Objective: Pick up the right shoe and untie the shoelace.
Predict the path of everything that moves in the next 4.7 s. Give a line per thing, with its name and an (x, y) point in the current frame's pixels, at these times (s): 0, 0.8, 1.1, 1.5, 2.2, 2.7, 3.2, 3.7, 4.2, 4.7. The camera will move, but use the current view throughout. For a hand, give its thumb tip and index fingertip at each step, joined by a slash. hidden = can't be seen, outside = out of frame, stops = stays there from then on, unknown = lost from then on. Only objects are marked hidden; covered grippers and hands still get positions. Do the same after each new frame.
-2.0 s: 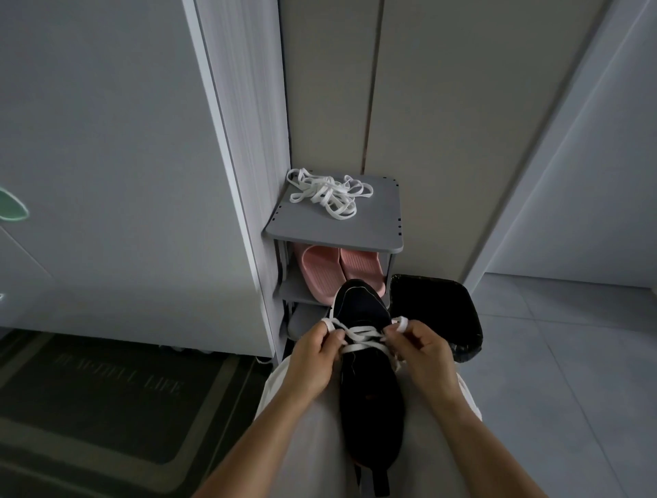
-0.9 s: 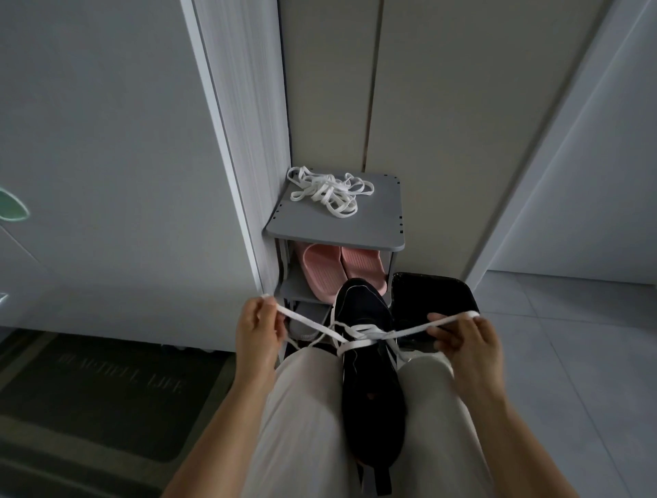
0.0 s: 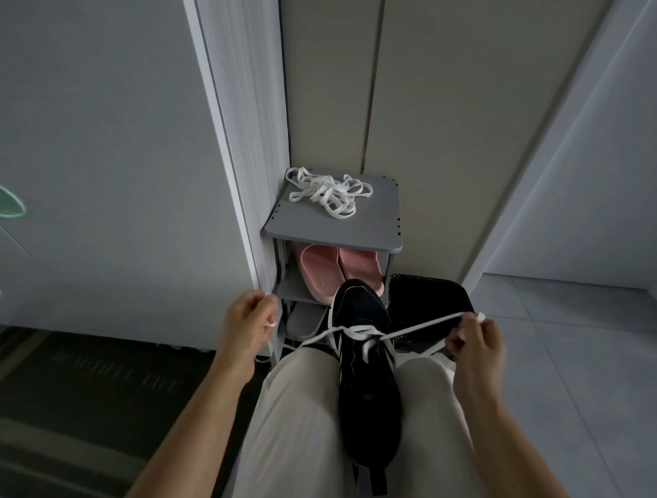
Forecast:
white shoelace: (363, 335) (363, 333) (363, 341) (362, 341) (362, 335) (378, 319) (365, 319) (356, 316) (361, 317) (360, 320)
left hand: (276, 300)/(274, 314) (354, 332)/(348, 328) (362, 353)/(364, 356) (351, 319)/(347, 317) (360, 283)/(359, 287) (358, 315)/(346, 321) (335, 299)/(332, 316) (349, 309)/(349, 325) (279, 280)/(288, 291) (350, 319)/(343, 334)
right hand: (464, 313)/(462, 324) (377, 338)/(378, 331) (369, 344)/(368, 352) (369, 326)/(369, 320) (364, 325)/(370, 325) (415, 273)/(409, 279) (378, 320)/(381, 328) (381, 320)/(382, 328) (432, 294)/(428, 304) (375, 321)/(375, 328)

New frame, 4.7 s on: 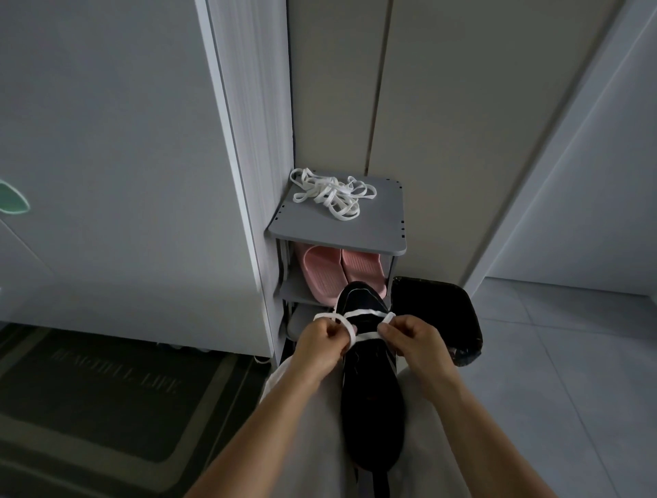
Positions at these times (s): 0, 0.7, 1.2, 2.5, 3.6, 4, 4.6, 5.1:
white shoelace: (363, 322) (360, 323) (366, 321) (386, 321) (378, 307) (399, 296) (395, 276) (415, 251)
left hand: (353, 322)/(346, 336) (345, 317)/(336, 337) (275, 263)/(281, 270) (342, 313)/(336, 306) (366, 322)/(378, 304) (362, 307)/(370, 302) (398, 316)/(407, 304) (357, 261)/(368, 270)
right hand: (378, 324)/(378, 331) (383, 322)/(380, 332) (450, 291)/(444, 297) (417, 308)/(413, 311) (386, 306)/(385, 320) (420, 266)/(413, 270) (400, 255)/(389, 262) (530, 226)/(526, 226)

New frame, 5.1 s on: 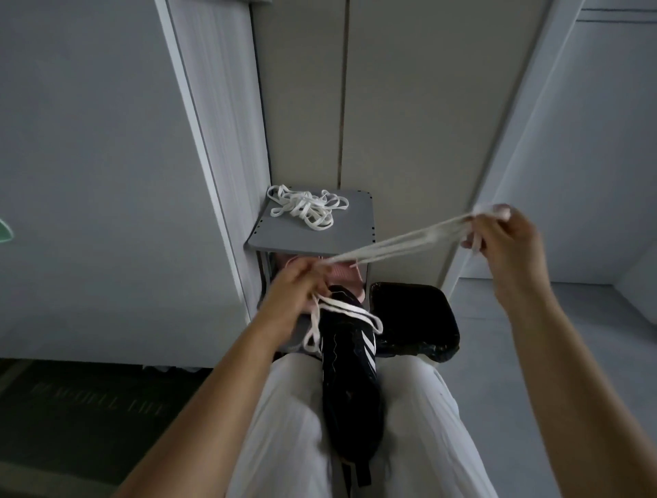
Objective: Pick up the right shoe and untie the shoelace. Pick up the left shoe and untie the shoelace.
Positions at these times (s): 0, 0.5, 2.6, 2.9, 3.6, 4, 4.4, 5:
black sneaker with white stripes: (351, 377) (351, 377) hidden (378, 486) (378, 486) (378, 486) (378, 486) hidden
black sneaker with white stripes: hidden hidden (323, 436) (323, 436) (318, 428) (323, 393) (357, 371) (368, 381)
white shoelace: (380, 252) (386, 288) (392, 336) (392, 336) (392, 336) (392, 336) (392, 336) hidden
white shoelace: hidden hidden (325, 425) (325, 425) (321, 413) (328, 384) (361, 363) (371, 374)
left hand: (327, 263)/(337, 271) (371, 252)/(391, 248) (303, 342)/(296, 331) (298, 342)/(293, 330) (305, 353)/(293, 341) (327, 344)/(299, 346) (346, 314)/(338, 314) (345, 319)/(344, 312)
right hand: (471, 222)/(465, 221) (391, 278)/(393, 281) unknown

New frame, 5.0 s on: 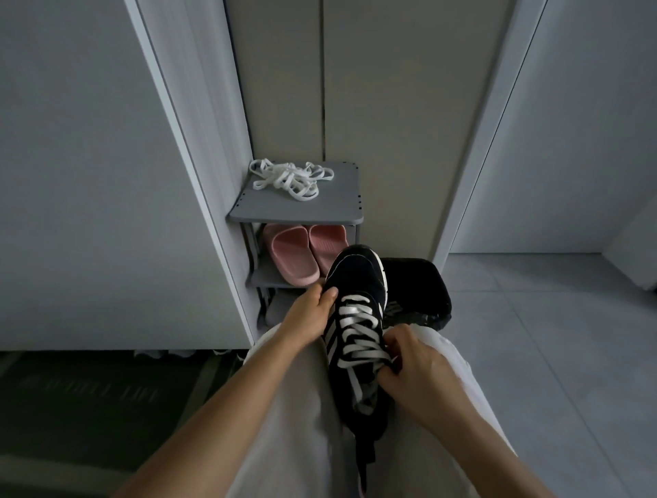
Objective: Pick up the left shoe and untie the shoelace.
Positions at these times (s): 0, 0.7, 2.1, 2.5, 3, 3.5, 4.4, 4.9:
left hand: (332, 283)/(332, 278) (361, 360)/(351, 358) (272, 287)/(261, 294) (335, 350)/(345, 345) (250, 305)/(243, 311) (361, 348)/(357, 340) (357, 337)/(355, 340) (347, 336)/(335, 334)
right hand: (382, 355)/(385, 341) (391, 339)/(388, 342) (445, 293)/(449, 317) (407, 345)/(413, 334) (477, 319)/(476, 318) (417, 325)/(418, 321) (376, 339)/(380, 341) (382, 337)/(385, 336)

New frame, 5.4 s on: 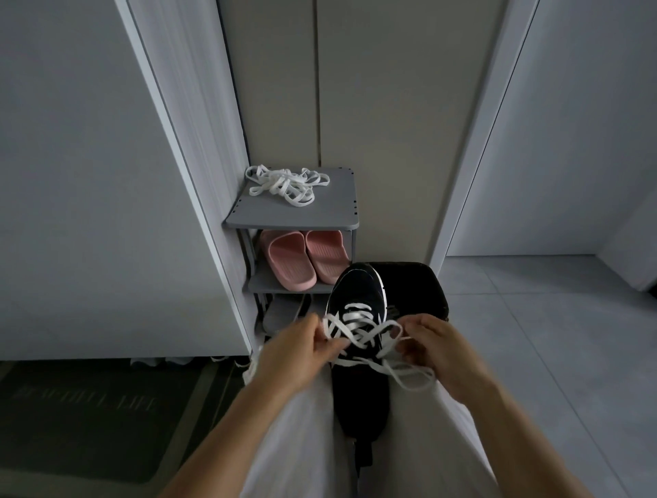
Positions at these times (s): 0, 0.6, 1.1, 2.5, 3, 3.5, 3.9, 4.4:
left hand: (343, 328)/(322, 334) (288, 303)/(292, 314) (360, 345)/(342, 341) (246, 288)/(245, 292) (325, 348)/(319, 351) (323, 331)/(326, 301) (351, 340)/(349, 345) (348, 328)/(346, 332)
right hand: (402, 327)/(392, 331) (433, 304)/(429, 305) (374, 342)/(403, 369) (454, 299)/(458, 305) (411, 320)/(412, 339) (396, 328)/(401, 319) (371, 347)/(375, 352) (376, 333)/(380, 335)

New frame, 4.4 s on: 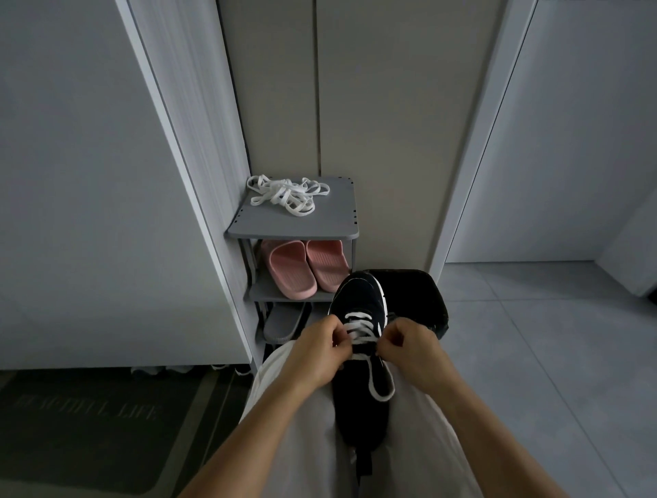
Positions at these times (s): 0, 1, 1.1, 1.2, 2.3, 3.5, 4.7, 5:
left hand: (349, 337)/(346, 341) (350, 334)/(339, 342) (345, 333)/(340, 338) (317, 314)/(318, 323) (302, 325)/(285, 324) (260, 291)/(262, 297) (339, 349)/(349, 330) (342, 347)/(345, 329)
right hand: (376, 342)/(381, 345) (376, 345)/(384, 347) (379, 343)/(386, 351) (402, 323)/(406, 334) (401, 325)/(403, 347) (452, 302)/(445, 313) (374, 352)/(377, 350) (474, 301)/(471, 309)

